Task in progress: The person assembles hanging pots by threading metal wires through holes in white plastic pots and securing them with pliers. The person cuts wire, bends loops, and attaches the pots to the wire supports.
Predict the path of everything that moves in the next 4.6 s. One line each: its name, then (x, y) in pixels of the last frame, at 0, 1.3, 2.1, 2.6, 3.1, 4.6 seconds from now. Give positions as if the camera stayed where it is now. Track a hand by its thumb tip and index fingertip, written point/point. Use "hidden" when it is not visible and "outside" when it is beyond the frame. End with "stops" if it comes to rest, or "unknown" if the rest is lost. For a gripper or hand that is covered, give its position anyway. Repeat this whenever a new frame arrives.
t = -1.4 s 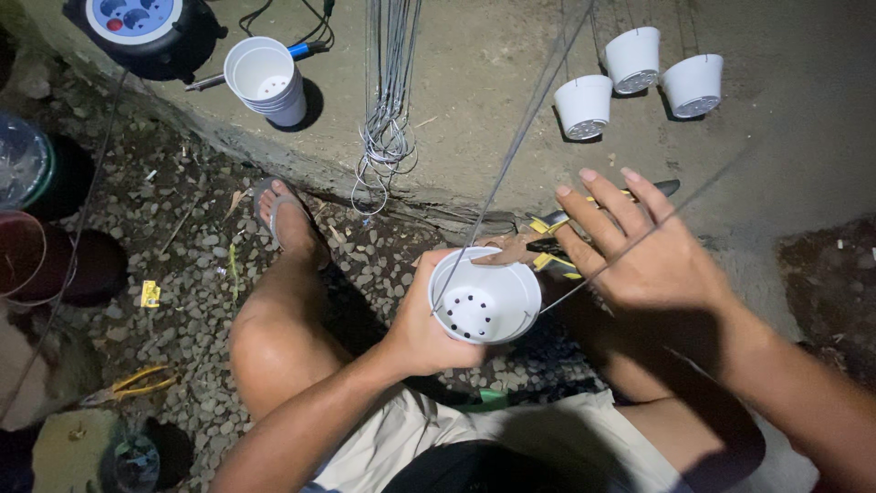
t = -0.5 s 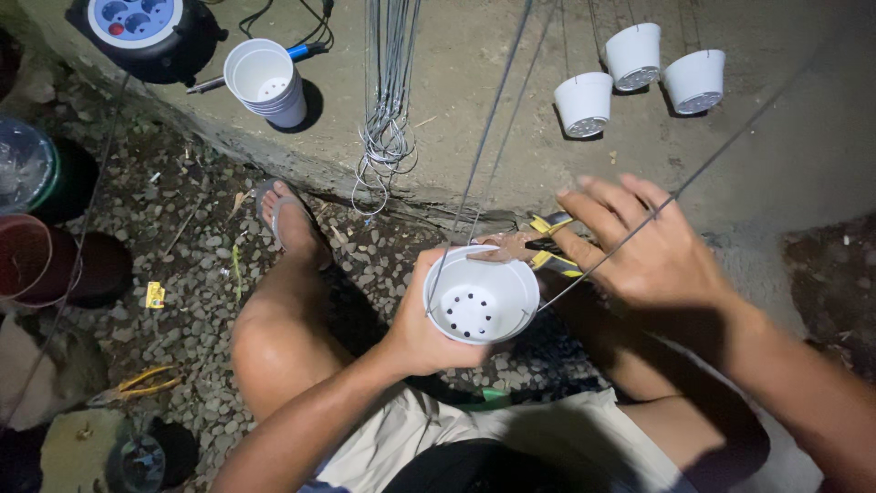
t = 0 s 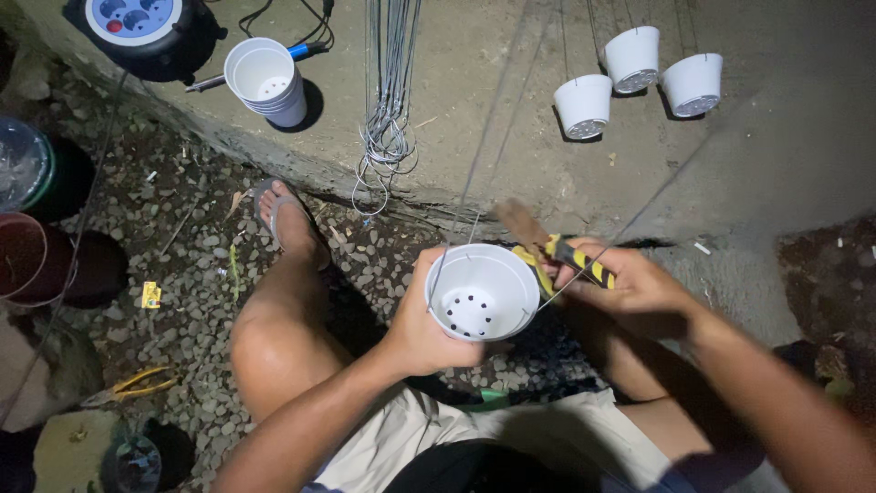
white plastic pot with hanger wires: (482, 294) (464, 277) (470, 280) (477, 287) stops
rusty pliers with yellow and black handles: (545, 249) (560, 169) (556, 237) (538, 229) stops
left hand: (481, 337)/(466, 258) (470, 325)/(451, 242) (485, 333)/(456, 241) stops
right hand: (561, 291)/(550, 277) (564, 212)/(549, 192) (561, 272)/(544, 234) (590, 263)/(543, 209) (580, 252)/(542, 207) (571, 252)/(544, 216)

